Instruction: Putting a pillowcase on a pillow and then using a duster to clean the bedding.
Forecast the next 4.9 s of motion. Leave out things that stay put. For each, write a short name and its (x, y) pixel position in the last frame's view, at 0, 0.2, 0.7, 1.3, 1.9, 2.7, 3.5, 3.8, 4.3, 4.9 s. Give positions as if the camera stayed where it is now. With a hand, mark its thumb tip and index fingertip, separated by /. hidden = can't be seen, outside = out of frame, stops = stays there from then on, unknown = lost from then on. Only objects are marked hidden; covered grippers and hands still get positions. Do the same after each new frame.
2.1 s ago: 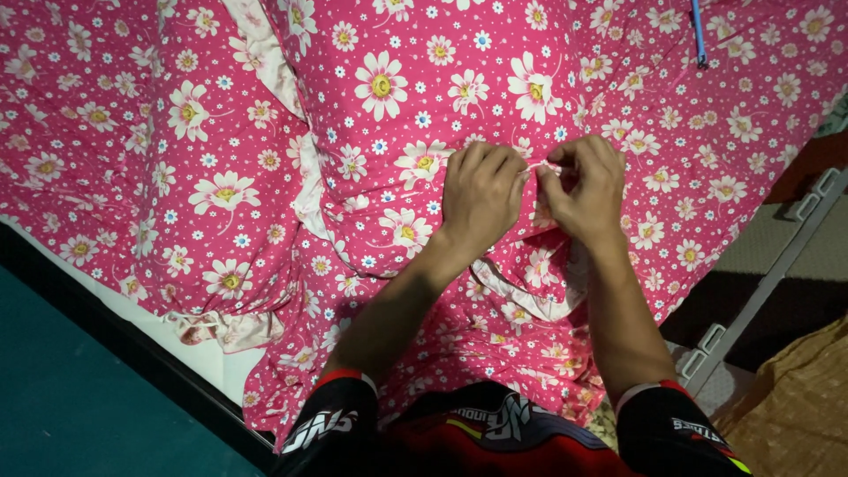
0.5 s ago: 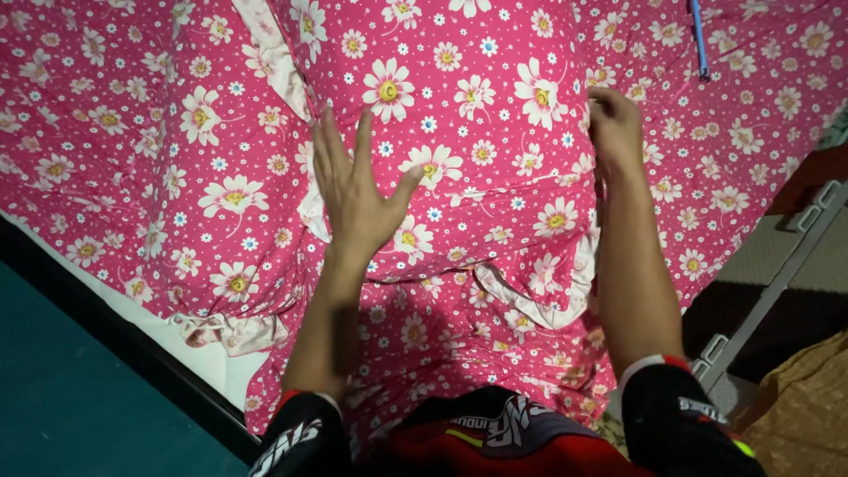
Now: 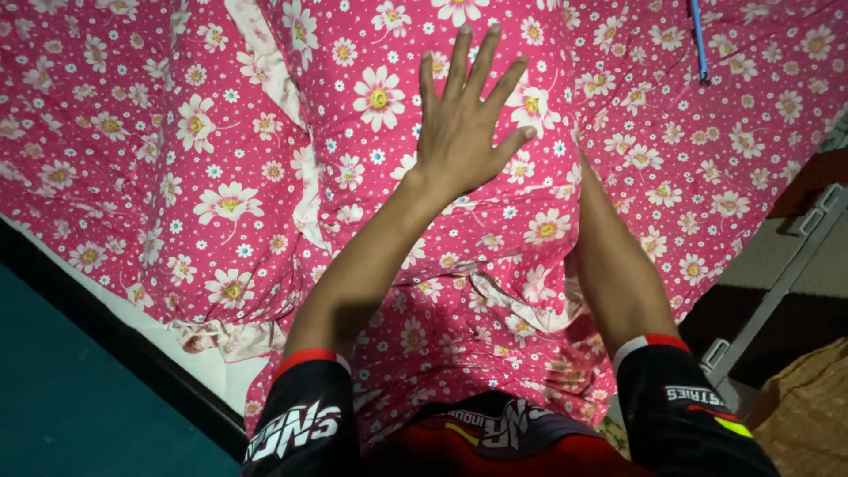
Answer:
pink floral pillow with white ruffle: (444, 143) (432, 144) (432, 146) (482, 201) (468, 216) (441, 229) (418, 217) (434, 210) (447, 228) (441, 210)
blue and orange duster: (698, 36) (698, 36) (698, 36) (698, 36) (698, 36) (698, 36) outside outside hidden (310, 182)
left hand: (526, 136)/(519, 61) (507, 138)/(492, 62) (494, 138)/(474, 67) (467, 80)/(440, 112) (612, 97)/(602, 29) (711, 38)/outside (660, 90)/(684, 6) (672, 74)/outside (494, 48)/outside (346, 66)/(308, 55)
right hand: (569, 109)/(572, 113) (574, 115)/(572, 120) (582, 126)/(570, 129) (666, 184)/(651, 179) (677, 83)/(706, 53) (700, 46)/(761, 5) (704, 61)/(702, 53) (681, 94)/(684, 88) (706, 21)/outside (430, 138)/(429, 126)

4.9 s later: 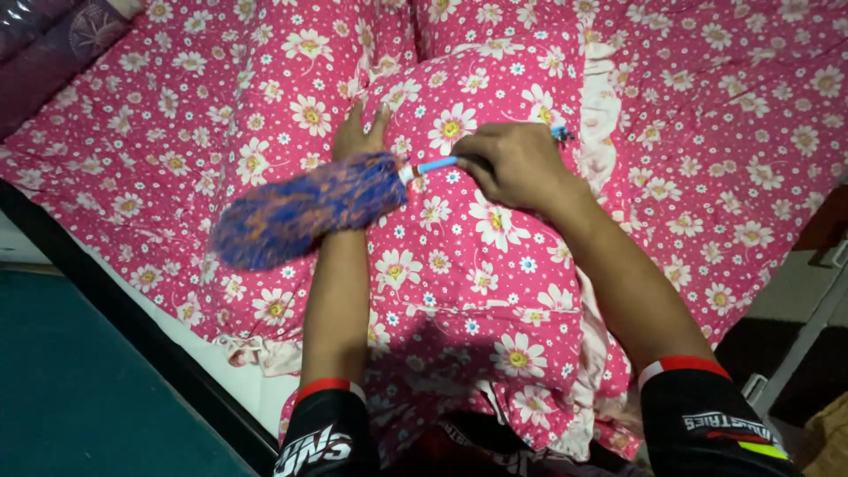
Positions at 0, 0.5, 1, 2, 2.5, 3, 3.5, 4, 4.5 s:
pink floral pillow with white ruffle: (466, 236) (468, 239) (455, 238) (375, 177) (376, 181) (382, 184) (374, 184) stops
blue and orange duster: (358, 192) (393, 95) (568, 48) (567, 75) (527, 64) (563, 51) (660, 35) (537, 56) (585, 50)
left hand: (387, 107)/(354, 100) (384, 121)/(370, 125) (369, 106)/(332, 96) (487, 113)/(473, 62) (484, 122)/(466, 80) (470, 119)/(459, 72) (464, 119)/(452, 75) stops
right hand: (458, 165)/(457, 155) (492, 104)/(496, 99) (607, 117)/(608, 113) (620, 149)/(624, 144) (600, 157)/(595, 133) (613, 143)/(617, 144) (633, 149)/(634, 131) (609, 154)/(608, 141) (622, 152)/(624, 140)

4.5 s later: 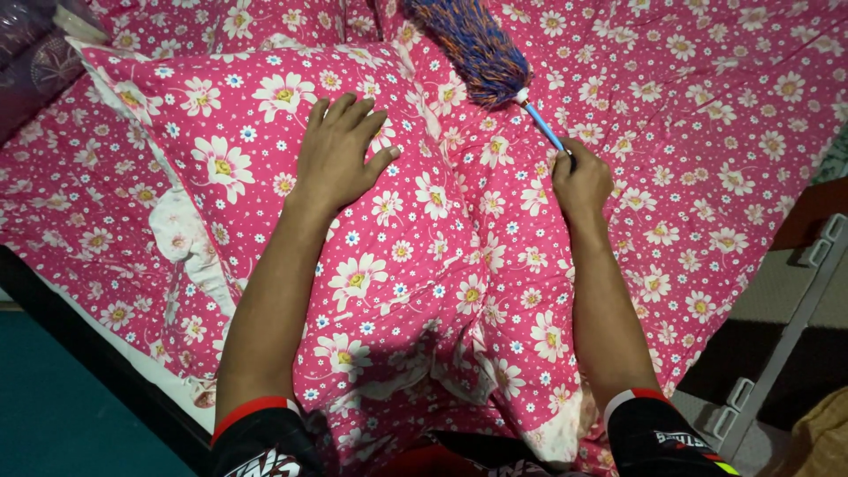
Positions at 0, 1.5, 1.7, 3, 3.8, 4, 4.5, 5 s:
blue and orange duster: (490, 69) (303, 77) (281, 111) (302, 138) (387, 93) (408, 82) (333, 164) (359, 112)
left hand: (395, 150)/(381, 112) (211, 126)/(207, 122) (186, 123)/(154, 104) (181, 120)/(180, 99) (179, 127)/(162, 107) (184, 126)/(160, 102) (163, 119)/(165, 100) (185, 141)/(163, 104)
right hand: (562, 151)/(563, 138) (467, 148)/(452, 131) (428, 166)/(412, 147) (448, 174)/(435, 161) (494, 169)/(493, 164) (497, 166)/(497, 157) (470, 189)/(464, 181) (480, 180)/(474, 172)

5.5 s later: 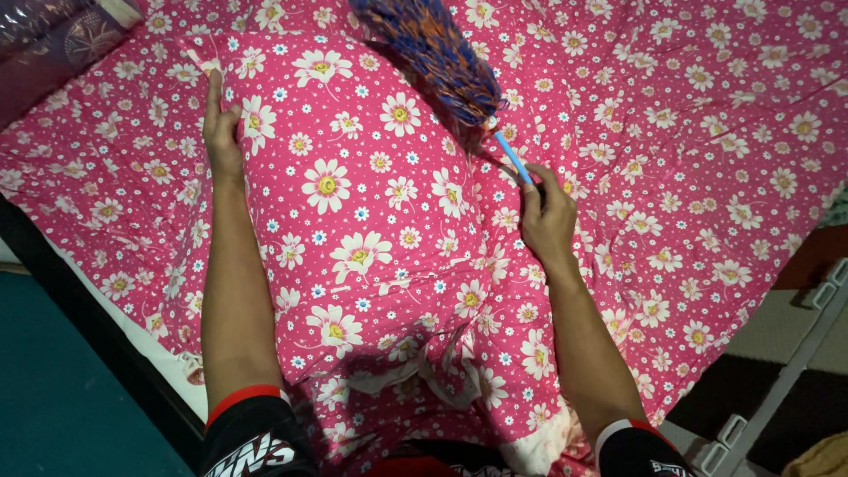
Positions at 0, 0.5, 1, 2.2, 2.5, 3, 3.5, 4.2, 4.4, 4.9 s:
blue and orange duster: (457, 82) (384, 122) (424, 94) (406, 109) (434, 90) (375, 154) (426, 94) (348, 164) (364, 142) (466, 87)
left hand: (235, 110)/(212, 70) (237, 106)/(214, 69) (236, 113)/(216, 73) (235, 108)/(210, 67) (232, 110)/(209, 68) (223, 100)/(204, 69) (234, 109)/(210, 70) (231, 102)/(210, 66) (213, 98)/(213, 67) (235, 108)/(210, 67)
right hand: (530, 184)/(527, 168) (513, 196)/(503, 183) (517, 189)/(515, 172) (519, 192)/(515, 182) (525, 189)/(523, 176) (510, 203)/(507, 204) (522, 188)/(524, 189) (503, 210)/(496, 202) (507, 201)/(502, 196) (533, 189)/(531, 183)

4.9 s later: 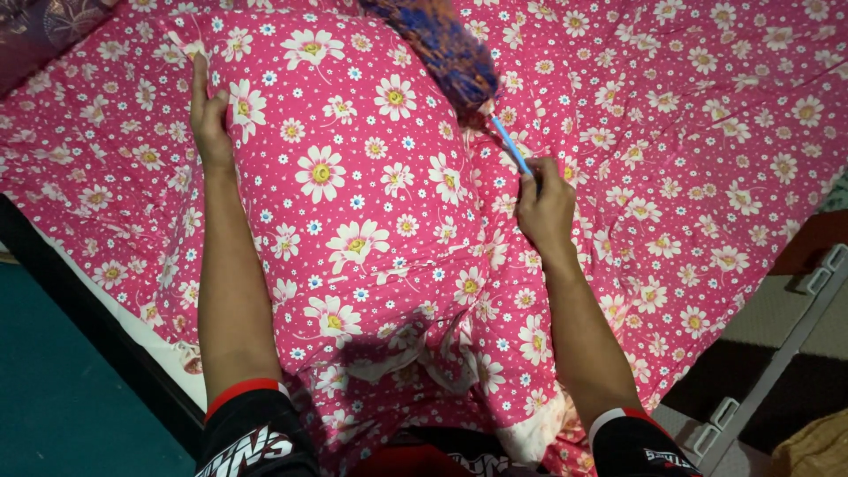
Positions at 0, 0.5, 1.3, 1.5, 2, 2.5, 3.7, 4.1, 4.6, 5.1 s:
blue and orange duster: (458, 69) (309, 109) (477, 43) (514, 36) (431, 76) (491, 51) (468, 56) (387, 96) (424, 70) (393, 82)
left hand: (222, 96)/(195, 53) (215, 93)/(209, 65) (218, 99)/(190, 58) (214, 99)/(187, 60) stops
right hand: (528, 173)/(527, 166) (485, 165)/(473, 160) (530, 142)/(527, 138) (543, 154)/(543, 145) (515, 171)/(514, 163) (532, 169)/(533, 160) (526, 171)/(530, 158) (509, 184)/(508, 174) (516, 174)/(518, 169) (518, 183)/(514, 178)

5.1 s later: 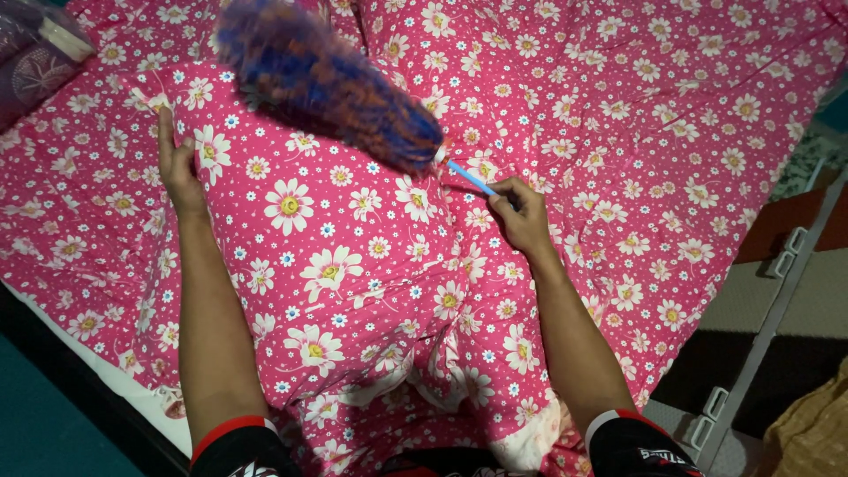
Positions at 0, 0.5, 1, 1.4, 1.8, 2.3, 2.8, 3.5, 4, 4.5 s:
blue and orange duster: (364, 109) (385, 105) (415, 88) (373, 108) (424, 89) (376, 104) (428, 90) (376, 109) (431, 90) (386, 102)
right hand: (492, 195)/(489, 191) (493, 192)/(493, 188) (504, 189)/(501, 184) (490, 194)/(489, 191) (500, 186)/(503, 182) (494, 197)/(488, 190) (499, 186)/(501, 180) (491, 196)/(488, 190) (501, 188)/(501, 185) (495, 195)/(492, 191)

